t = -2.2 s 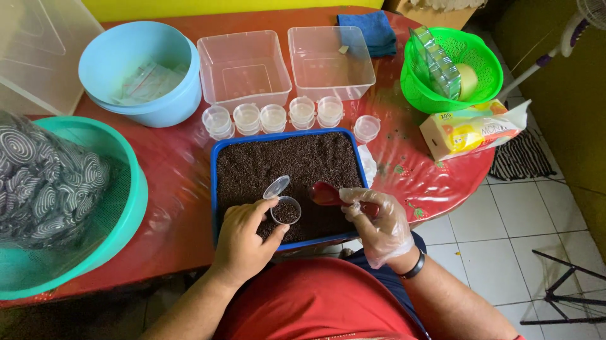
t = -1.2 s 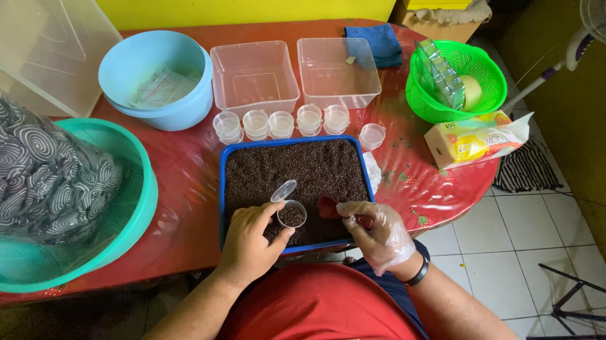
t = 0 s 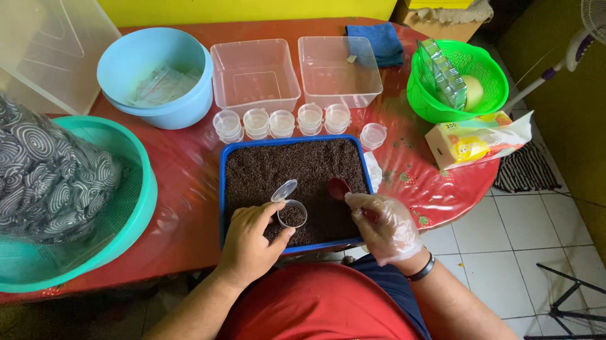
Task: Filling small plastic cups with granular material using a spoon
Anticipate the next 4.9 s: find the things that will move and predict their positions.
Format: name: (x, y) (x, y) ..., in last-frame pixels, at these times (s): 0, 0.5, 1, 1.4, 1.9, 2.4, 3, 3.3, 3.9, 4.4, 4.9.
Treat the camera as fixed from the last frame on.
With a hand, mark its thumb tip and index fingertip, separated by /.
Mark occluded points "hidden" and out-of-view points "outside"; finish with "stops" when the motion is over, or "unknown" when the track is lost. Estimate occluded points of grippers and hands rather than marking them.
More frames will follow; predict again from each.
red plastic spoon: (347, 196) (337, 210) (334, 204) (336, 209) (339, 204) (342, 199) (336, 208) (329, 210) (336, 213) stops
right hand: (355, 212)/(350, 204) (348, 219)/(343, 211) (351, 221)/(345, 216) (344, 223)/(337, 211) (354, 217)/(347, 207) (350, 215)/(343, 206) (350, 219)/(346, 211) (346, 229)/(339, 220) (344, 226)/(340, 216) (352, 223)/(345, 218) (344, 226)/(336, 216)

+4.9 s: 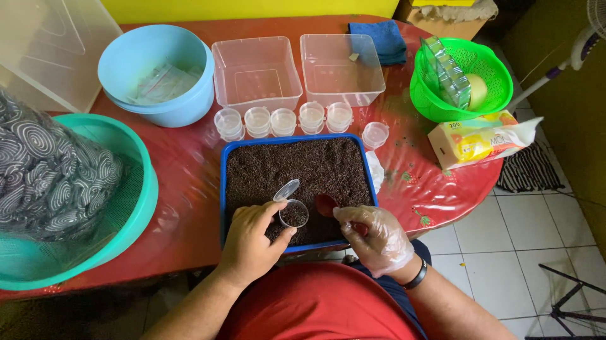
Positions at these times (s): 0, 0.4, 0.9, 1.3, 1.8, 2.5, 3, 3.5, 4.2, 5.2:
right hand: (345, 226)/(338, 215) (357, 217)/(351, 208) (349, 223)/(342, 213) (351, 221)/(345, 210) (352, 217)/(346, 211) (349, 217)/(343, 209) (347, 216)/(341, 207) (349, 218)/(345, 208) (340, 224)/(332, 213) (339, 224)/(335, 218)

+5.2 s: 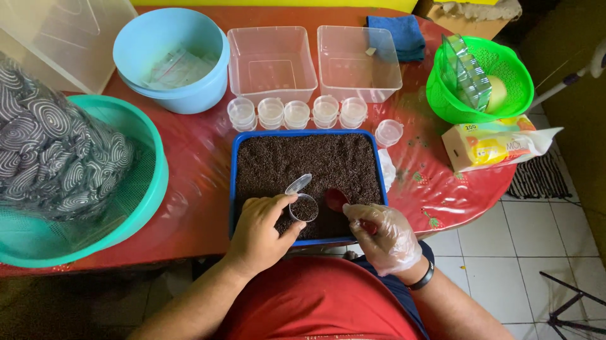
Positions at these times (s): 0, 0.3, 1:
right hand: (350, 222)/(347, 215) (361, 215)/(357, 207) (351, 222)/(348, 215)

